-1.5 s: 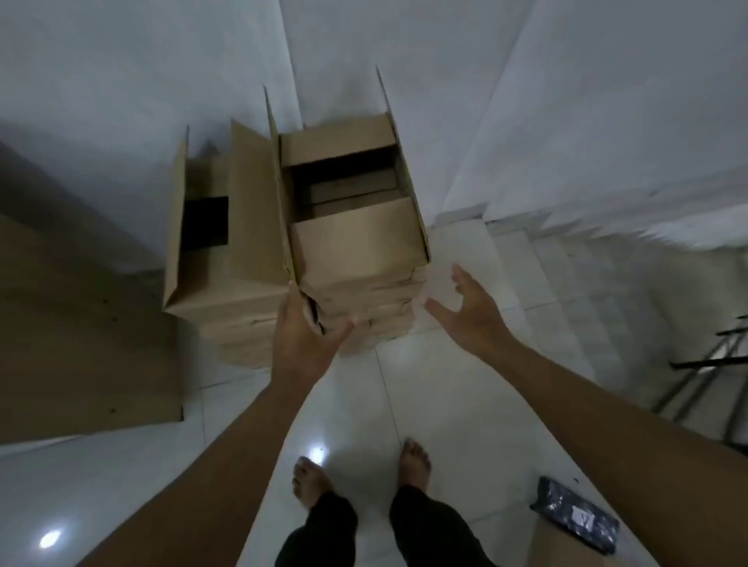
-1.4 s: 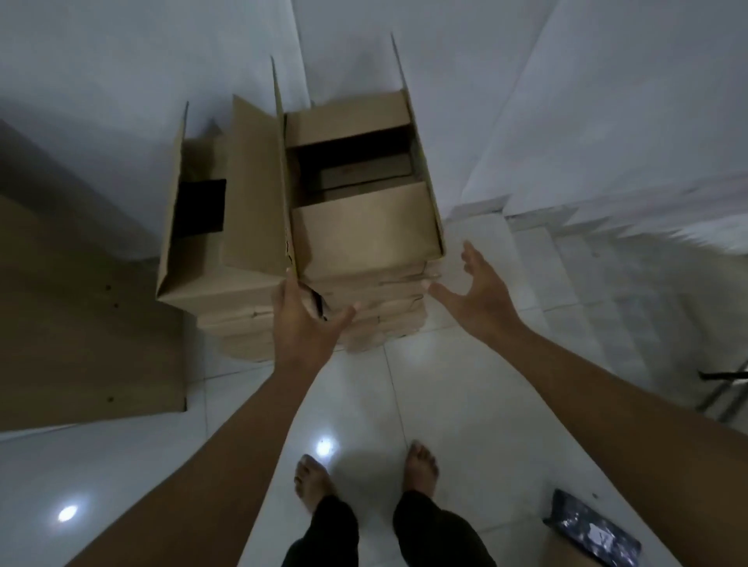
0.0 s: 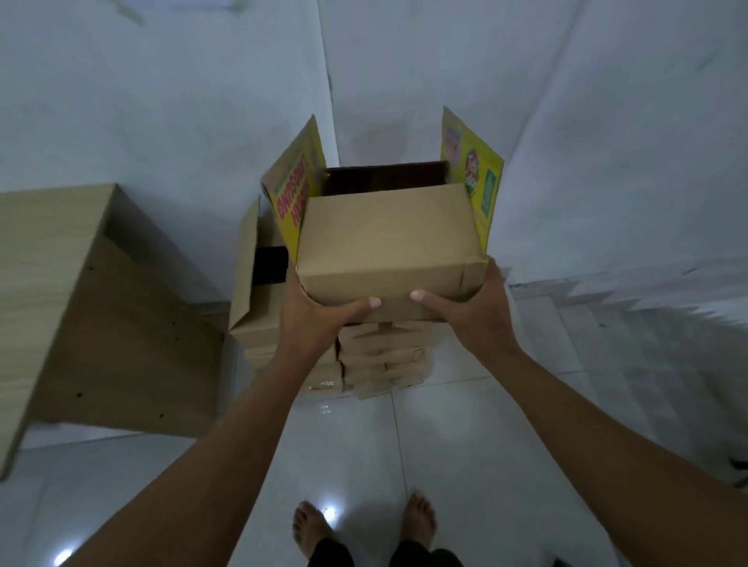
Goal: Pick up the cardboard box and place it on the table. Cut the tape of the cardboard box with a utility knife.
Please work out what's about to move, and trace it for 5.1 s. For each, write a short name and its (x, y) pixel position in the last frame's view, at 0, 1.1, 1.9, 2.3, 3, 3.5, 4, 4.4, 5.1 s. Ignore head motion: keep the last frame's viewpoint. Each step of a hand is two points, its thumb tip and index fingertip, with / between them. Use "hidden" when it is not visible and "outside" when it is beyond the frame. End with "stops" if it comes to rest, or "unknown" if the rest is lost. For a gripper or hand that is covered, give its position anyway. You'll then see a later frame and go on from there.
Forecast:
brown cardboard box with yellow inner flaps: (389, 240) outside outside outside outside outside outside outside outside
left hand: (377, 303)/(322, 253) outside outside outside outside outside outside outside outside
right hand: (414, 296)/(456, 253) outside outside outside outside outside outside outside outside

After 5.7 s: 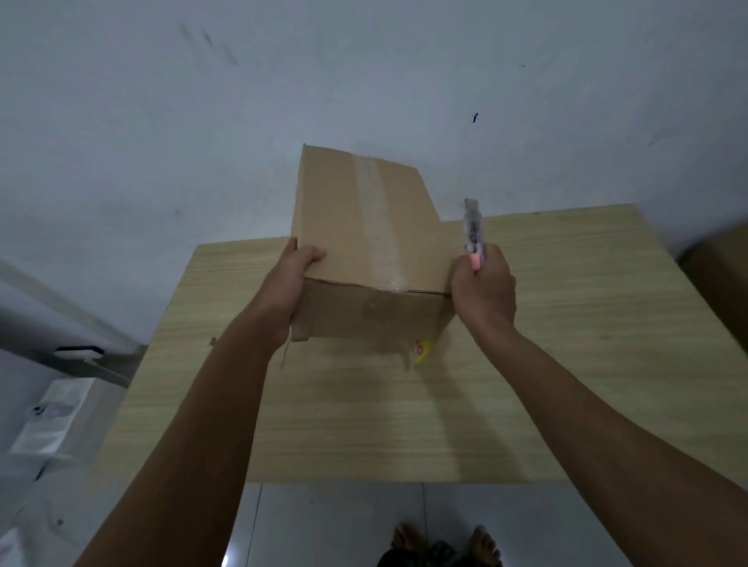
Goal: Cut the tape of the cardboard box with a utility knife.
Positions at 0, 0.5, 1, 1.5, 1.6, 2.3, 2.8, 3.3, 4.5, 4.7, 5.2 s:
brown cardboard box with yellow inner flaps: (372, 251) (369, 276) (389, 281) (398, 286) (392, 290) (398, 298) stops
pink and clear utility knife: (475, 243) (453, 279) (443, 371) (454, 362) (444, 357) (404, 237) (411, 224) (404, 218) (400, 217) (403, 224) (405, 235)
left hand: (320, 252)/(327, 239) (355, 326)/(346, 289) (372, 337)/(363, 295) (376, 345)/(374, 304) (371, 352)/(365, 313) (369, 269)/(362, 266) (388, 231)/(385, 222) (383, 227)/(385, 225) (385, 229)/(385, 223) (385, 229)/(385, 222) (390, 256)/(387, 241)
right hand: (468, 258)/(468, 259) (447, 294)/(452, 288) (451, 393)/(436, 398) (456, 379)/(450, 360) (446, 367)/(443, 356) (406, 242)/(410, 239) (411, 227)/(415, 233) (405, 218)/(411, 228) (401, 218)/(407, 227) (407, 226)/(412, 231) (409, 236)/(415, 241)

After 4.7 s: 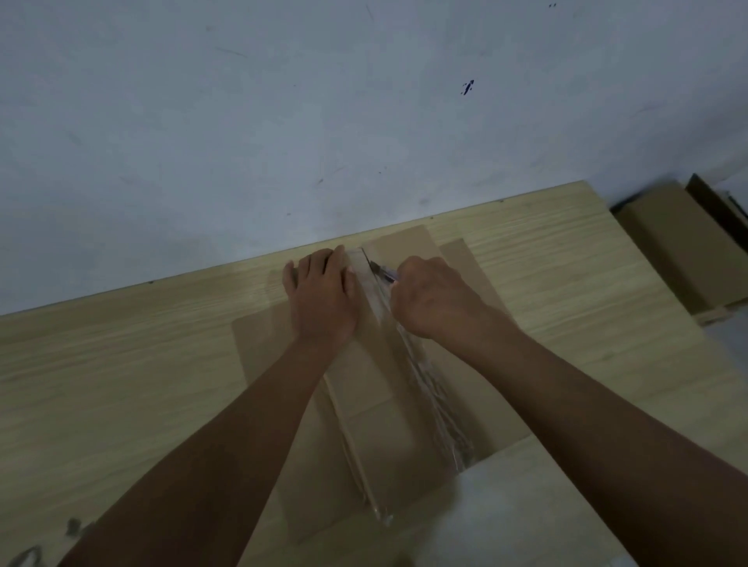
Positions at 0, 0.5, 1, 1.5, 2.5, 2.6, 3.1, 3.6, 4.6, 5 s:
brown cardboard box with yellow inner flaps: (386, 368) (388, 370) (393, 364) (404, 369) (429, 390) (433, 388) (449, 393) (451, 391) (455, 392) (457, 398)
pink and clear utility knife: (388, 276) (396, 296) (418, 336) (440, 370) (474, 416) (475, 417) (487, 426) (487, 433) (514, 476) (518, 489)
left hand: (345, 271)/(336, 252) (367, 318)/(349, 285) (367, 327)/(350, 300) (395, 384)/(375, 342) (432, 469)/(409, 397) (432, 471)/(408, 399) (445, 524)/(417, 403) (450, 521)/(415, 410) (453, 521)/(415, 413) (462, 522)/(417, 410)
right hand: (398, 282)/(401, 283) (406, 300)/(410, 298) (425, 339)/(431, 334) (451, 373)/(455, 370) (485, 429)/(495, 437) (492, 431)/(488, 426) (503, 443)/(498, 428) (503, 448)/(499, 429) (534, 500)/(521, 481) (536, 511)/(527, 497)

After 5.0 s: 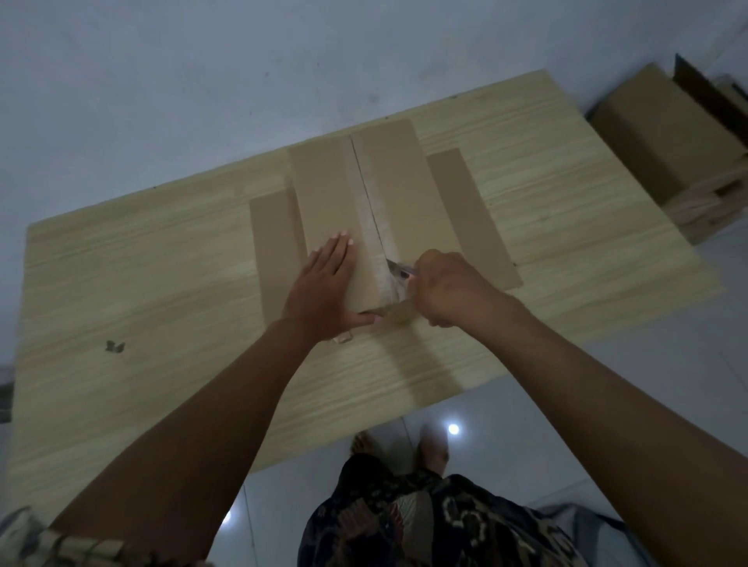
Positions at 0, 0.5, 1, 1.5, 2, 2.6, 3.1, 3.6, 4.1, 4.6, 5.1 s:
brown cardboard box with yellow inner flaps: (374, 228) (370, 224) (369, 222) (370, 221) (367, 222) (366, 221) (352, 225) stops
pink and clear utility knife: (406, 272) (412, 293) (410, 291) (413, 297) (406, 289) (415, 293) (459, 301) (451, 315) (434, 310) (422, 314) (419, 312)
left hand: (379, 320)/(348, 245) (379, 316)/(348, 236) (378, 312)/(344, 235) (380, 310)/(345, 232) (382, 312)/(345, 232) (381, 309)/(344, 232) (369, 303)/(353, 258) (366, 297)/(353, 256) stops
right hand: (416, 283)/(417, 282) (422, 300)/(424, 306) (416, 301)/(417, 305) (420, 301)/(418, 308) (417, 311)/(421, 299) (430, 310)/(434, 308) (468, 310)/(459, 302) (457, 324)/(442, 321) (441, 313)/(433, 304) (429, 318)/(421, 307) (424, 315)/(418, 305)

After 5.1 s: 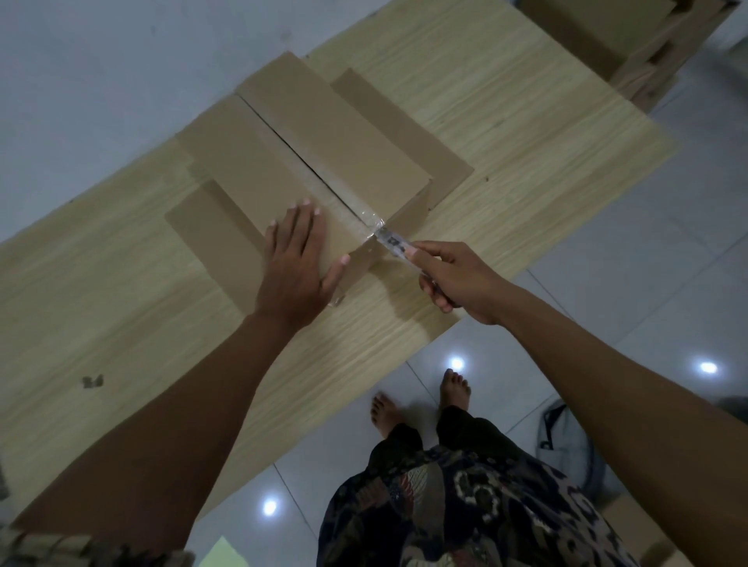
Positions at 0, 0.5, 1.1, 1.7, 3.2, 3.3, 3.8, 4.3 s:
brown cardboard box with yellow inner flaps: (307, 172) (310, 172) (301, 183) (286, 206) (284, 203) stops
pink and clear utility knife: (402, 248) (411, 255) (415, 275) (413, 298) (396, 296) (394, 293) (394, 272) (390, 264)
left hand: (341, 253)/(313, 211) (342, 254)/(314, 212) (331, 261)/(313, 215) (341, 280)/(320, 231) (334, 279)/(314, 225) (331, 277)/(314, 225) stops
right hand: (408, 249)/(398, 242) (421, 258)/(407, 257) (431, 281)/(418, 290) (424, 299)/(408, 301) (402, 301)/(410, 312) (400, 298)/(410, 308) (400, 275)/(409, 287) (394, 268)/(402, 280)

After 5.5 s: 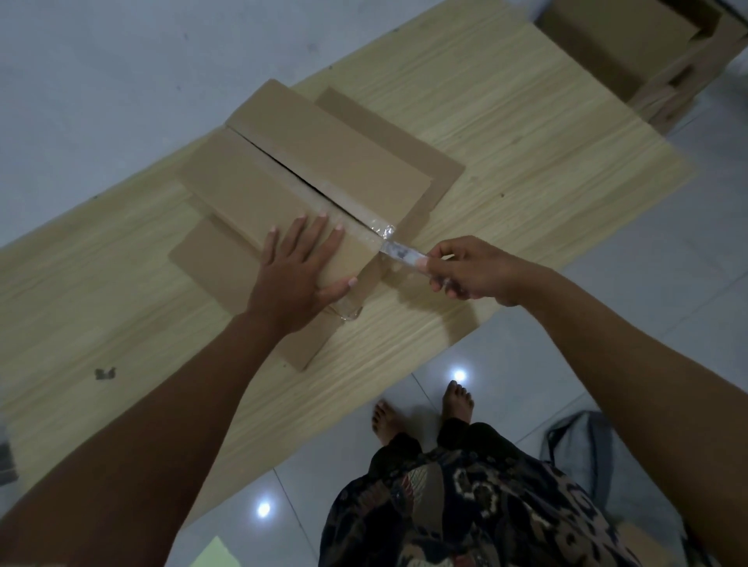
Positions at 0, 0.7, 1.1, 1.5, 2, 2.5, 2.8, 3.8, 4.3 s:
brown cardboard box with yellow inner flaps: (310, 199) (313, 205) (327, 222) (337, 234) (337, 224) (343, 229) (337, 230) (313, 220) (303, 221)
pink and clear utility knife: (413, 258) (451, 239) (417, 165) (377, 123) (391, 78) (406, 124) (388, 121) (369, 127) (373, 137)
left hand: (349, 279)/(335, 228) (351, 270)/(332, 236) (372, 274)/(325, 228) (295, 142)/(224, 176) (336, 133)/(261, 126) (361, 135)/(308, 124) (343, 140)/(302, 126) (336, 147)/(303, 126) (331, 147)/(301, 127)
right hand: (420, 260)/(426, 273) (452, 243)/(471, 255) (411, 189)/(423, 186) (386, 136)/(378, 148) (404, 78)/(391, 84) (418, 110)/(400, 118) (400, 105)/(381, 115) (371, 109)/(358, 126) (375, 121)/(357, 137)

